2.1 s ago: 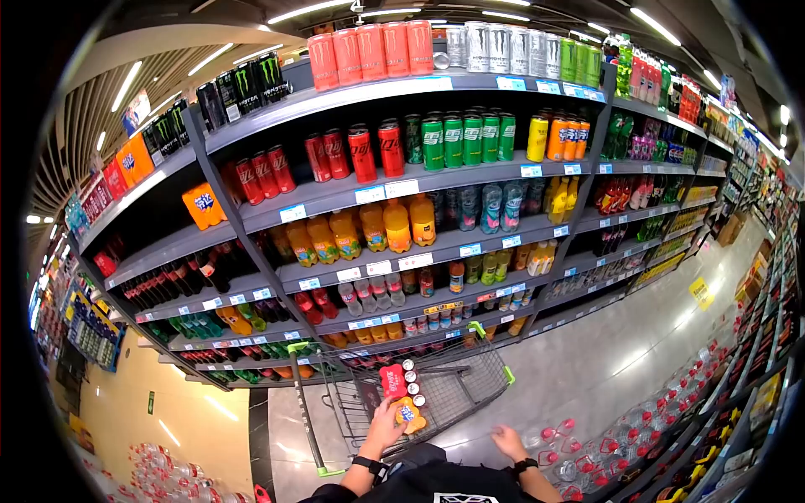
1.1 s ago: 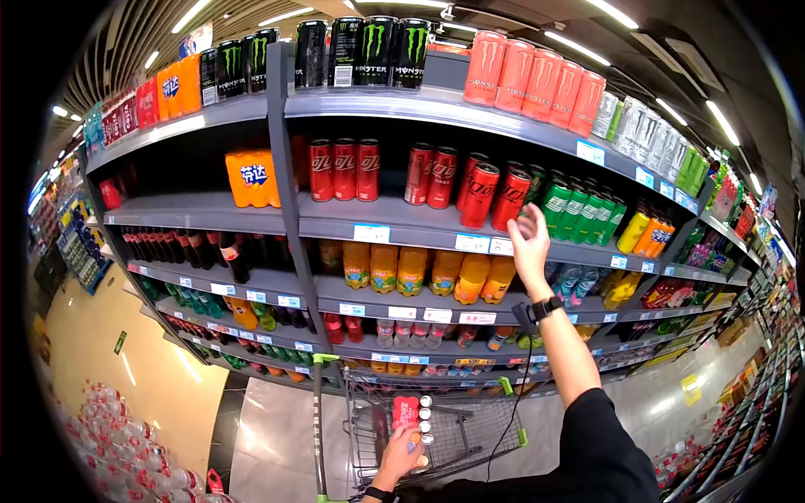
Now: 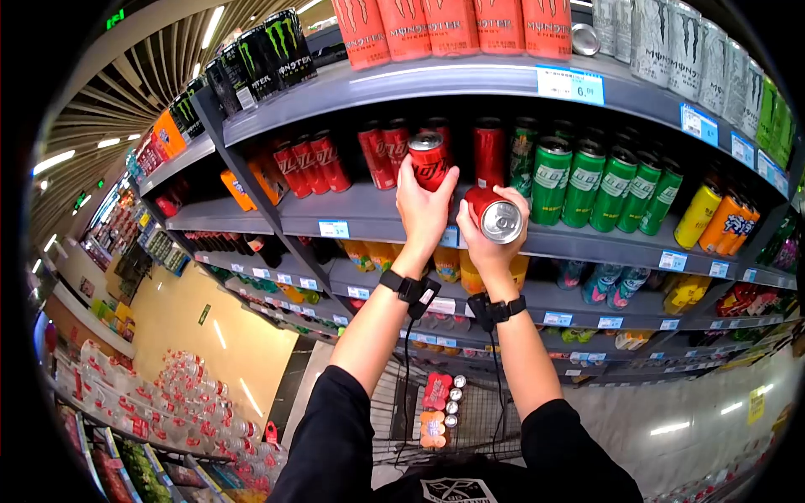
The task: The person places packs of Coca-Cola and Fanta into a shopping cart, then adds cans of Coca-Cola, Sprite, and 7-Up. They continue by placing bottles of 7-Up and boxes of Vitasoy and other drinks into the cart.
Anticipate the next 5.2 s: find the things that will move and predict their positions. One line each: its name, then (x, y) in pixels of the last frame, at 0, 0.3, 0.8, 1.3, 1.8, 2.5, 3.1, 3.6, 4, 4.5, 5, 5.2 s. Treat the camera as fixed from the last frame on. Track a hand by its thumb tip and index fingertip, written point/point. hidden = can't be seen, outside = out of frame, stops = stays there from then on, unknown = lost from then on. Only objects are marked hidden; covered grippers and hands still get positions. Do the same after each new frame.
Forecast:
shopping cart with green corners: (447, 415) (447, 415) (447, 415) (447, 415) (447, 415) (447, 415) (440, 418) (451, 417) (457, 415) (471, 414) (481, 416) (480, 419)
red Coca-Cola can: (493, 214) (513, 233) (488, 419) (466, 433) (456, 440) (475, 439) stops
red Coca-Cola can: (429, 160) (385, 271) (400, 469) (404, 496) (381, 502) (437, 440) (481, 386) (505, 386) stops
left hand: (456, 167)/(421, 151) (423, 270)/(377, 246) (403, 479)/(395, 458) (402, 498)/(398, 486) (382, 501)/(379, 491) (385, 450)/(380, 429) (337, 397)/(335, 399) (337, 395)/(332, 398) (346, 395)/(333, 376) (364, 399)/(353, 378) (380, 410)/(364, 389) (378, 426)/(358, 407)
right hand: (465, 200)/(503, 188) (488, 222)/(510, 201) (477, 416)/(485, 406) (461, 435)/(470, 424) (449, 438)/(457, 433) (438, 424)/(445, 424) (467, 387)/(478, 378) (475, 474)/(482, 464) (489, 463)/(494, 462) (513, 475)/(518, 472) (523, 473)/(529, 468) (539, 476)/(542, 471)

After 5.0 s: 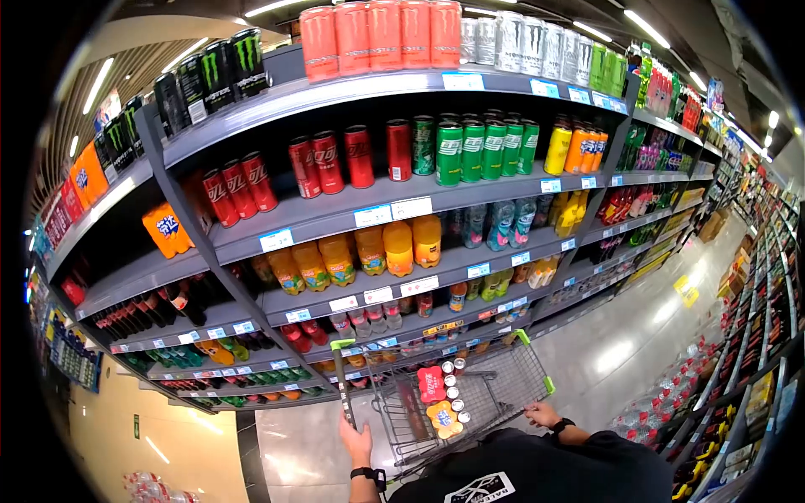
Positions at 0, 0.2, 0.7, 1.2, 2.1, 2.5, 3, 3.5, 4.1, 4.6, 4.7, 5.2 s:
green Sprite can: (449, 153) (449, 153) (449, 153) (451, 152) (447, 212) (460, 414) (471, 451) (469, 428) (484, 391) (462, 386) stops
green Sprite can: (472, 151) (472, 151) (472, 151) (474, 150) (520, 246) (507, 384) (465, 373) stops
left hand: (366, 422)/(341, 409) (374, 437)/(345, 428) (453, 362)/(428, 347) (488, 172)/(475, 136) (479, 205)/(452, 186) (472, 409)/(455, 401) (482, 445)/(475, 447) (474, 424)/(458, 424) (454, 444)/(442, 443) (468, 450)/(456, 446) (476, 448)/(464, 445) (510, 429)/(495, 429)
right hand: (523, 410)/(523, 407) (536, 408)/(535, 405) (543, 334)/(539, 324) (506, 158)/(504, 137) (532, 234)/(535, 223) (502, 380)/(511, 368) (464, 379)/(466, 371) (463, 426)/(460, 427) (480, 388)/(484, 379) (480, 413)/(479, 411) (500, 419)/(502, 418) (553, 402)/(550, 397)

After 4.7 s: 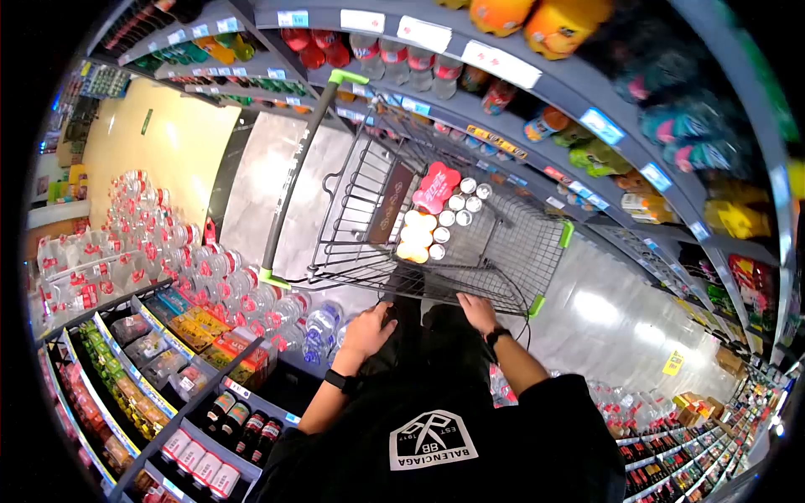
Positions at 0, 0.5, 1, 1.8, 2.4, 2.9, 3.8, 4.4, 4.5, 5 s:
green Sprite can: hidden hidden hidden hidden (469, 295) (438, 361) (466, 296) (453, 247) stops
green Sprite can: hidden hidden hidden hidden (554, 284) (467, 240) (458, 233) stops
left hand: (395, 320)/(389, 302) (442, 339)/(431, 320) (679, 310)/(683, 279) unknown
right hand: (457, 295)/(462, 293) (515, 336)/(519, 326) (665, 327)/(677, 295) unknown

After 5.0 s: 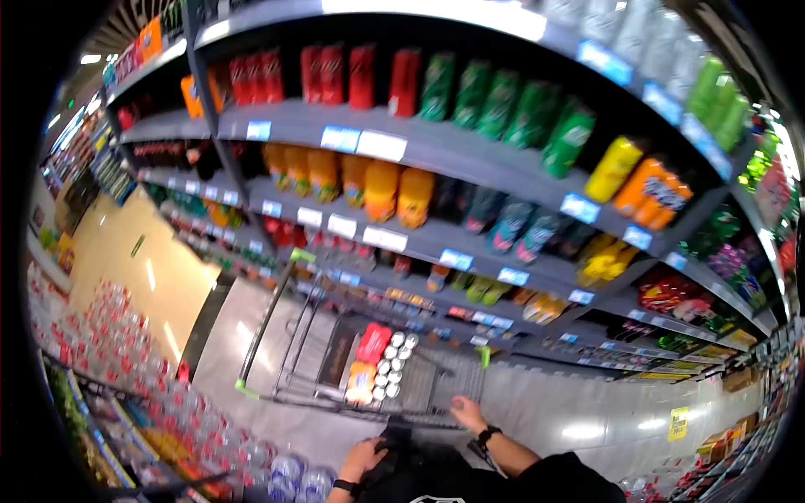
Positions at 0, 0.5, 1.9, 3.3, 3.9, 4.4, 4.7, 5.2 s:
shopping cart with green corners: (375, 365) (375, 365) (376, 372) (407, 393) (429, 403) (453, 389) (469, 394) (504, 409)
green Sprite can: (567, 141) (567, 141) (440, 370) (462, 371) stops
left hand: (387, 449)/(385, 437) (405, 406)/(400, 390) (275, 339)/(268, 342) (295, 356)/(292, 364) (324, 366)/(321, 379) (361, 369)/(345, 356) (382, 420)/(363, 382) (411, 439)/(418, 420)
right hand: (450, 406)/(453, 398) (558, 262)/(563, 252) (424, 361)/(434, 351) (503, 492)/(526, 485) outside outside outside/(482, 501) (452, 489)/(462, 477)

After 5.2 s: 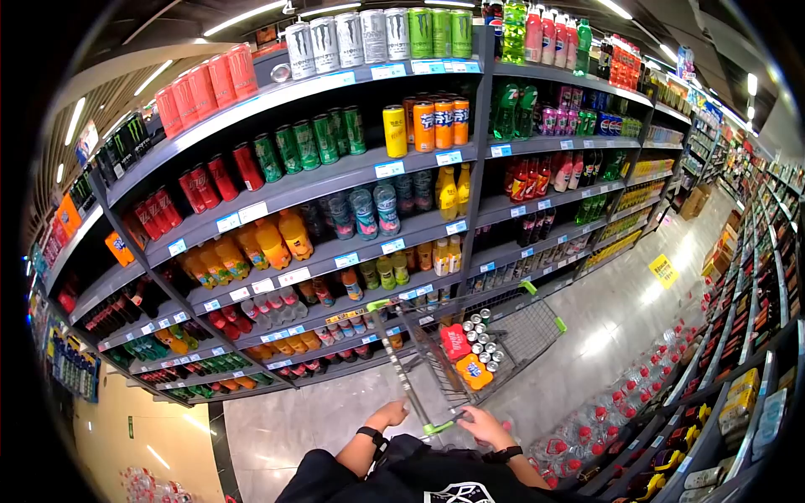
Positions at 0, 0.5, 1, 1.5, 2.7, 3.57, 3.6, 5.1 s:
shopping cart with green corners: (475, 350) (503, 339) (529, 338) (561, 322) (561, 322) (563, 327) (565, 327) (591, 314)
orange Fanta can: (443, 124) (443, 124) (443, 124) (443, 124) (461, 144) (504, 368) (506, 375) (581, 374)
orange Fanta can: (424, 127) (424, 127) (424, 127) (424, 127) (420, 148) (438, 261) (437, 264) (537, 270)
left hand: (410, 409)/(406, 393) (356, 416)/(350, 405) (339, 376)/(336, 360) (358, 300)/(361, 286) (437, 147)/(427, 137) (453, 238)/(456, 224) (453, 241)/(457, 226) (567, 258)/(569, 256)
right hand: (458, 419)/(462, 407) (458, 405)/(468, 397) (483, 378)/(502, 369) (435, 222)/(445, 207) (468, 132)/(482, 128) (518, 340)/(536, 350) (522, 347)/(540, 360) (594, 350)/(601, 358)

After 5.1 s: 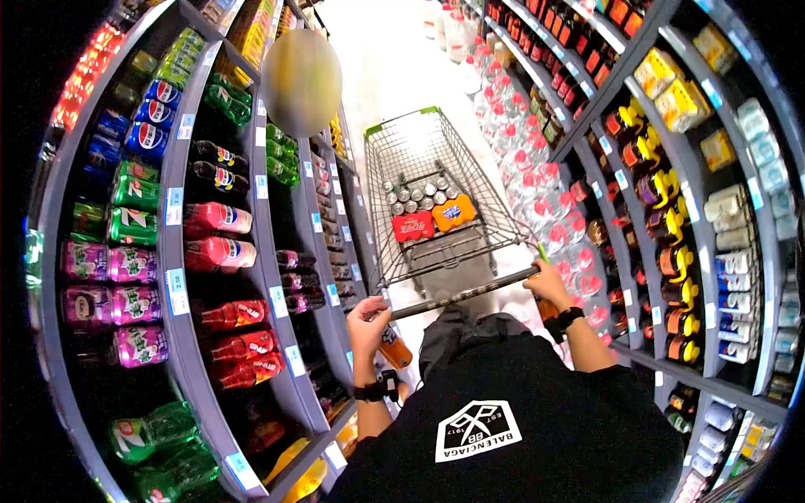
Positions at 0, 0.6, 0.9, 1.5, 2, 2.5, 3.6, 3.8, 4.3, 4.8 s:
shopping cart with green corners: (434, 207) (413, 179) (409, 179) (401, 176) stops
orange Fanta can: (547, 308) (517, 237) (500, 204) (456, 128) (390, 134) (383, 154) (382, 155) (382, 155) hidden hidden
orange Fanta can: (391, 345) (421, 306) (473, 295) (485, 261) (483, 172) (480, 153) (398, 148) (401, 160) hidden hidden
left hand: (388, 308)/(381, 295) (411, 264)/(403, 252) (454, 256)/(441, 244) (457, 232)/(439, 226) (457, 163)/(436, 181) (477, 135)/(466, 151) (434, 164)/(427, 175) (443, 167)/(436, 180) (447, 187)/(437, 191) (516, 325)/(500, 332)
right hand: (524, 280)/(532, 263) (516, 260)/(495, 238) (520, 252)/(479, 237) (440, 121)/(440, 109) (385, 138)/(385, 132) (386, 152)/(380, 148) (396, 149)/(392, 141) (396, 160)/(393, 156) (430, 146)/(424, 145) (433, 192)/(429, 191)

